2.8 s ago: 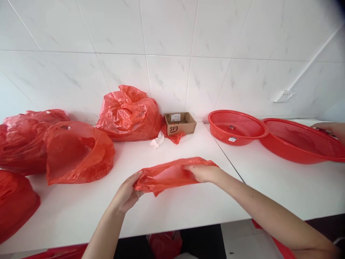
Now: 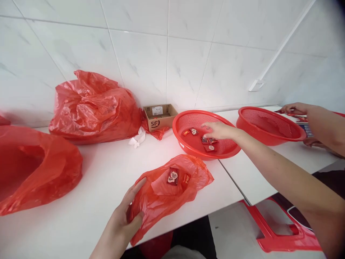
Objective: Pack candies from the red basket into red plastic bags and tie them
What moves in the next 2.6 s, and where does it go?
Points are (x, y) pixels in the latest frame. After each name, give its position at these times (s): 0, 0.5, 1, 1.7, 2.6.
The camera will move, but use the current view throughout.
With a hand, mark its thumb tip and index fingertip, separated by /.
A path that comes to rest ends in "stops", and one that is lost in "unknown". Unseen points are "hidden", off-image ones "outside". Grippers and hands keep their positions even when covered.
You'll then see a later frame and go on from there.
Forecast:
red candy with round white label: (210, 148) (216, 147) (172, 186) (166, 195) (166, 195)
left hand: (145, 210)/(144, 180) (146, 203)/(141, 179) (149, 196)/(142, 174) (144, 196)/(136, 177) (144, 196)/(137, 177)
right hand: (205, 138)/(200, 127) (213, 149)/(207, 138) (170, 178)/(162, 170) (194, 140)/(195, 127) (195, 136)/(191, 132)

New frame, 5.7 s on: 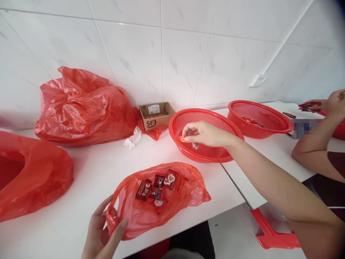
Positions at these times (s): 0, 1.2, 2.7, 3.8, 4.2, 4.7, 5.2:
red plastic bag: (156, 196) (110, 258) (134, 181) (134, 211) (131, 207) (138, 192) (140, 191)
left hand: (125, 212)/(116, 196) (88, 188)/(106, 146) (103, 216)/(114, 200) (136, 193)/(132, 197) (140, 185)/(139, 181) (135, 187)/(134, 169) (118, 183)/(130, 185)
right hand: (183, 142)/(183, 141) (128, 157)/(120, 142) (145, 136)/(151, 144) (111, 167)/(131, 162) (104, 166)/(121, 166) (144, 145)/(148, 152) (145, 143)/(152, 150)

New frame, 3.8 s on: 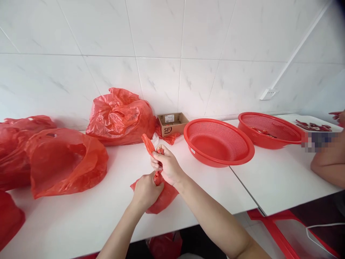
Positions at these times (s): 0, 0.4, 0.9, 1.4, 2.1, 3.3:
red plastic bag: (161, 193) (161, 186) (162, 181) (163, 181) (160, 189) (157, 193)
left hand: (159, 184)/(156, 185) (165, 174)/(163, 172) (162, 174)/(160, 162) (149, 171)/(155, 175) (165, 165)/(165, 174) (150, 168)/(144, 168)
right hand: (150, 155)/(161, 155) (149, 152)/(156, 155) (167, 145)/(169, 151) (168, 144)/(172, 150) (145, 150)/(143, 144) (154, 180)/(155, 173)

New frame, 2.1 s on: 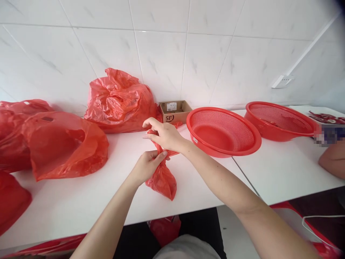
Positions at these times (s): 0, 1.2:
left hand: (166, 153)/(167, 162) (150, 156)/(145, 156)
right hand: (145, 137)/(144, 131) (154, 167)/(156, 160)

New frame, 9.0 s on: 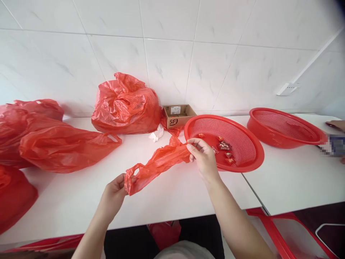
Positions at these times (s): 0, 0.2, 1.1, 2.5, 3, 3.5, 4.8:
red plastic bag: (159, 163) (157, 159) (148, 179) (161, 181) (173, 185) (176, 190) (170, 183)
red polka-dot candy packet: (224, 146) (224, 146) (224, 146) (224, 146) (217, 140) (210, 134) (181, 170)
dark red candy with white label: hidden (210, 153) (210, 153) (210, 153) (206, 153) (203, 137) (172, 184)
left hand: (136, 180)/(137, 175) (113, 174)/(121, 168) (133, 176)/(132, 176) (140, 188)/(141, 163) (151, 185)/(150, 172) (149, 189)/(148, 179) (155, 189)/(141, 168)
right hand: (187, 145)/(188, 143) (183, 146)/(184, 145) (185, 156)/(184, 152) (183, 193)/(165, 175) (207, 156)/(198, 143) (202, 141)/(201, 139) (229, 157)/(219, 147)

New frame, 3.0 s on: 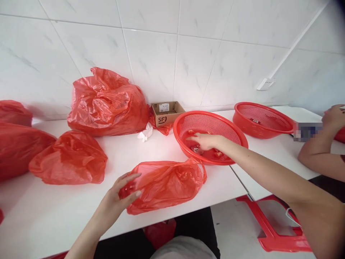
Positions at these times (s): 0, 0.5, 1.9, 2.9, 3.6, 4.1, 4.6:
red polka-dot candy packet: (205, 136) (198, 130) (171, 169) stops
dark red candy with white label: (196, 149) (192, 134) (160, 186) stops
dark wrapped candy: hidden hidden hidden (209, 140) (209, 139) (195, 141) (192, 136)
left hand: (140, 188)/(140, 174) (139, 192)/(138, 182) (145, 192)/(129, 171) (139, 198)/(135, 182) (141, 195)/(136, 176) (142, 193)/(136, 174) (141, 193)/(130, 174)
right hand: (197, 152)/(188, 140) (191, 138)/(191, 135) (218, 151)/(208, 142) (215, 147)/(212, 144) (206, 142)/(206, 132) (201, 138)/(198, 132) (192, 139)/(188, 138)

